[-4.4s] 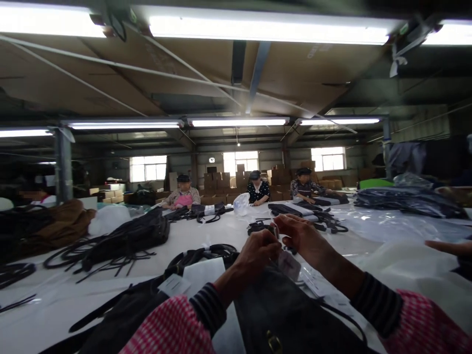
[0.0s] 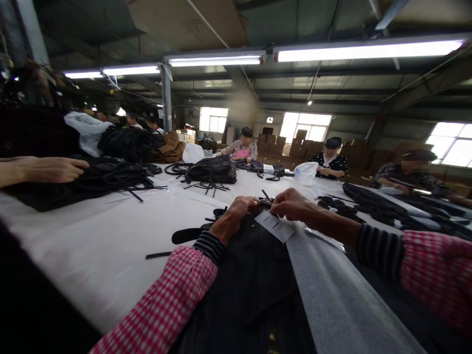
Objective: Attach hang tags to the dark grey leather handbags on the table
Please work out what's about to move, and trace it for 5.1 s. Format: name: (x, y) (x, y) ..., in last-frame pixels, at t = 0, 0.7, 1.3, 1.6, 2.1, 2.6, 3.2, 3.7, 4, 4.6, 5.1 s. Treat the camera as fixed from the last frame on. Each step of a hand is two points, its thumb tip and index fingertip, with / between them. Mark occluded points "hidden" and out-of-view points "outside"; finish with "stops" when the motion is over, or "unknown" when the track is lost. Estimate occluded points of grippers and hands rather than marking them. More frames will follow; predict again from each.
maroon hang tag in clear sleeve: hidden hidden (290, 222) (284, 217) (280, 216) (279, 216) (279, 217) (271, 208) (259, 203) (255, 197) (255, 198)
left hand: (258, 206)/(262, 206) (263, 205)/(259, 205) (253, 198)/(248, 198) (250, 194)/(247, 195) (256, 192)/(255, 200) (260, 199)/(256, 202) (256, 200)/(250, 201) (252, 193)/(247, 180) (250, 198)/(245, 180) (247, 190)/(241, 181) (249, 195)/(240, 178)
right hand: (272, 211)/(273, 214) (264, 205)/(261, 205) (267, 206)/(264, 205) (257, 202)/(254, 203) (258, 204)/(258, 205) (259, 203)/(257, 205) (260, 203)/(259, 205) (264, 198)/(261, 196) (269, 205)/(259, 198) (260, 202)/(266, 206) (261, 204)/(266, 208)

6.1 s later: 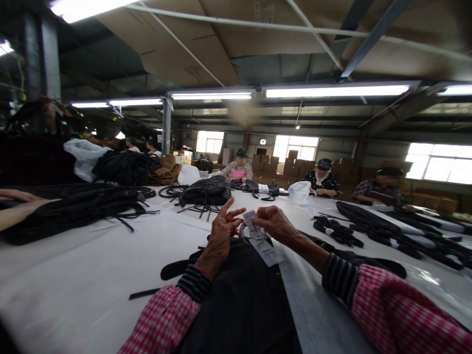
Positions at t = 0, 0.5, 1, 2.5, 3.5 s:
maroon hang tag in clear sleeve: (253, 225) (254, 226) (254, 229) (246, 228) (240, 227)
left hand: (244, 221)/(234, 199) (244, 217)/(241, 200) (250, 216)/(243, 202) (240, 222)/(234, 209) (232, 215)/(229, 210)
right hand: (254, 221)/(261, 225) (254, 222)/(262, 226) (252, 225)/(259, 225) (260, 227)/(261, 228) (261, 232)/(259, 233)

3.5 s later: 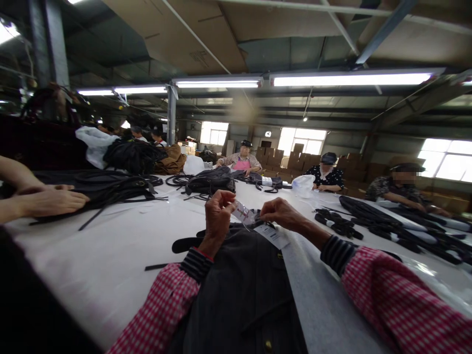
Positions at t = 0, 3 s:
maroon hang tag in clear sleeve: (243, 212) (328, 272)
dark grey leather handbag: (302, 297) outside
left hand: (237, 201)/(234, 197) outside
right hand: (264, 218)/(262, 219) outside

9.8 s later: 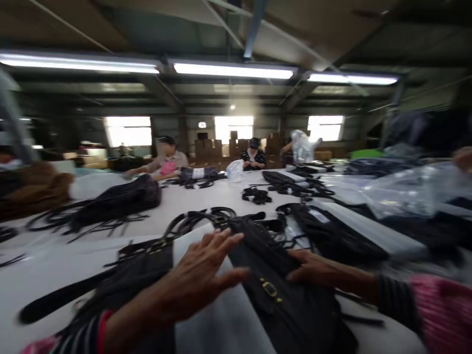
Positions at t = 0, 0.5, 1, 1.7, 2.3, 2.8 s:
dark grey leather handbag: (210, 295) (256, 266) (305, 235) stops
thin white tag string: hidden hidden (388, 277) (373, 243) (325, 232) (279, 215)
right hand: (292, 285)/(277, 273) (422, 267)/(420, 269) (391, 279)/(401, 287) (387, 234)/(376, 246) (356, 233)/(349, 234) (271, 197)/(271, 202)

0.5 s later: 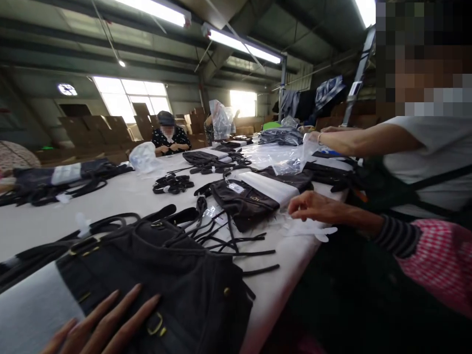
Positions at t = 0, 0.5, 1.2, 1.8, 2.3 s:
dark grey leather handbag: outside (147, 263) stops
thin white tag string: hidden (278, 227) (264, 207) (221, 218) (150, 225)
right hand: (291, 214)/(291, 215) (280, 228)/(285, 230) (271, 197)/(267, 209) (253, 204)/(250, 205) (113, 207)/(139, 207)

